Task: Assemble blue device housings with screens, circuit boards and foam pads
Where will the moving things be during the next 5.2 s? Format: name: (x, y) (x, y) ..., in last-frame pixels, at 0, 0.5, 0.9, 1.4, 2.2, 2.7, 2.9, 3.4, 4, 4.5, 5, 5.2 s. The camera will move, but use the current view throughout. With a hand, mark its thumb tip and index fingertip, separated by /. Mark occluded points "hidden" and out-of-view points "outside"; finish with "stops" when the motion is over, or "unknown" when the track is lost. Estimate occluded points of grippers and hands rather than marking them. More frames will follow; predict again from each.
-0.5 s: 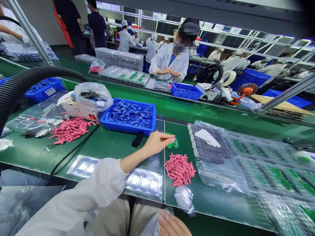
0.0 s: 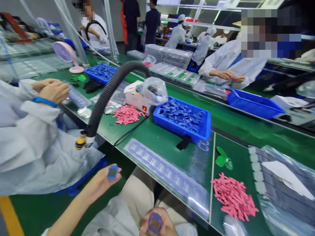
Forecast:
blue housing with screen: (113, 172) (65, 174) (73, 165) (58, 176) (126, 187) (191, 197) (196, 197) (188, 190) (192, 196) (196, 200) (200, 201) (200, 205)
blue-rimmed clear screen cover: (155, 223) (85, 158) (95, 165) (78, 163) (169, 198) (236, 222) (248, 229) (210, 201) (198, 202) (201, 204) (202, 204) hidden
left hand: (112, 167)/(115, 167) (66, 173)/(68, 168) (74, 164)/(75, 159) (61, 175)/(65, 164) (122, 178)/(128, 173) (182, 184)/(195, 185) (184, 185)/(199, 185) (182, 181)/(193, 183) (191, 199)/(193, 191) (192, 204)/(197, 194) (193, 210)/(209, 198) (188, 212)/(210, 201)
right hand: (155, 220)/(140, 214) (88, 155)/(83, 157) (98, 162)/(92, 163) (83, 157)/(74, 162) (178, 196)/(155, 188) (251, 229)/(228, 209) outside/(239, 215) (207, 214)/(213, 198) (195, 209)/(199, 191) (196, 212)/(206, 192) (192, 209)/(211, 197) (193, 213)/(211, 202)

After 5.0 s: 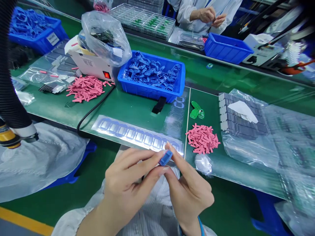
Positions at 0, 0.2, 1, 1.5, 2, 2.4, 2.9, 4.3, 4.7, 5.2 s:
blue housing with screen: (166, 158) (167, 162) (166, 179) (163, 174) (162, 175) (160, 170) (160, 164) (169, 172) (174, 172) (179, 184)
left hand: (160, 169)/(171, 155) (157, 171)/(173, 156) (167, 183)/(178, 176) (158, 175)/(166, 173) (162, 178)/(160, 175) (157, 170)/(156, 171) (157, 169)/(159, 165) (167, 186)/(154, 151) (157, 163)/(164, 150) (172, 176)/(179, 159)
right hand: (163, 166)/(175, 152) (164, 168)/(176, 156) (171, 180)/(166, 175) (160, 178)/(171, 166) (170, 176)/(168, 173) (167, 176)/(164, 170) (163, 169)/(166, 158) (172, 174)/(173, 163) (179, 168)/(175, 159) (178, 172)/(166, 166)

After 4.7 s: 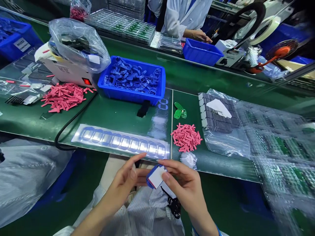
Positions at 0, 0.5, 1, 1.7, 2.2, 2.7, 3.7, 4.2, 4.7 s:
blue housing with screen: (157, 176) (164, 188) (150, 183) (137, 179) (137, 175) (139, 178) (142, 169) (144, 167) (151, 170)
green circuit board: (177, 114) (177, 114) (177, 114) (174, 114) (154, 160) (157, 162) (150, 170) (150, 168) (155, 174)
left hand: (138, 171)/(148, 155) (153, 182)/(161, 162) (142, 173)/(152, 166) (132, 170)/(144, 162) (135, 166)/(143, 157) (135, 170)/(147, 161) (147, 176)/(144, 161) (152, 177)/(145, 161) (150, 172)/(149, 164)
right hand: (161, 172)/(157, 163) (159, 176)/(148, 172) (184, 120)/(183, 117) (176, 118)/(174, 115) (164, 171)/(159, 166) (165, 167)/(158, 152) (155, 180)/(149, 160) (159, 176)/(149, 161) (160, 174)/(158, 164)

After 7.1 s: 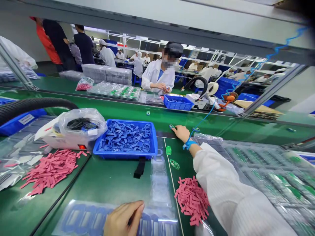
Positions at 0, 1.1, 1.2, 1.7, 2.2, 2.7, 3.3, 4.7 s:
blue housing with screen: (172, 127) (188, 140) stops
dark LCD screen: (138, 172) (141, 174) (141, 173) (156, 231) outside outside outside outside
left hand: (140, 207)/(144, 205) (143, 230)/(139, 212) (143, 230)/(139, 212) outside/(147, 227) outside outside outside outside
right hand: (172, 128)/(174, 125) (141, 176)/(147, 176) (142, 177)/(147, 177) (160, 224)/(160, 228) outside outside outside outside

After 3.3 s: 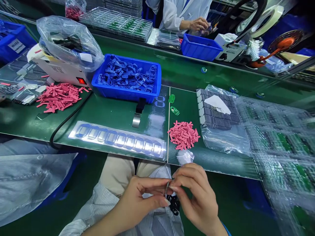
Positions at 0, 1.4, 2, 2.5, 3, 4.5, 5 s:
dark LCD screen: (166, 189) (164, 198) (165, 197) (165, 197) (165, 195) (161, 188) (186, 165)
left hand: (174, 204)/(175, 177) (156, 196)/(179, 197) (170, 211)/(175, 183) (171, 218)/(174, 184) (172, 215)/(175, 184) (162, 196)/(160, 160) (156, 205)/(165, 173)
right hand: (177, 182)/(172, 187) (165, 212)/(166, 190) (173, 187)/(172, 192) (173, 186)/(172, 193) (173, 186)/(171, 193) (184, 189)/(177, 171) (167, 211)/(152, 201)

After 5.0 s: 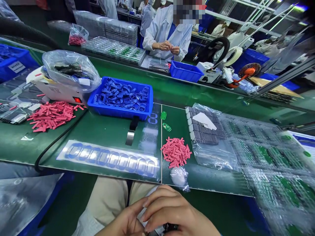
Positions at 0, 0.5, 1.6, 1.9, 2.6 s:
dark LCD screen: (178, 187) (193, 168) (199, 160) (199, 160) (136, 213)
empty blue housing frame: hidden hidden (145, 125) (136, 173) (129, 210)
right hand: outside/(144, 234) (194, 175)/(191, 166) (201, 164)/(200, 159) (202, 164)/(201, 159) (139, 230)/(140, 199)

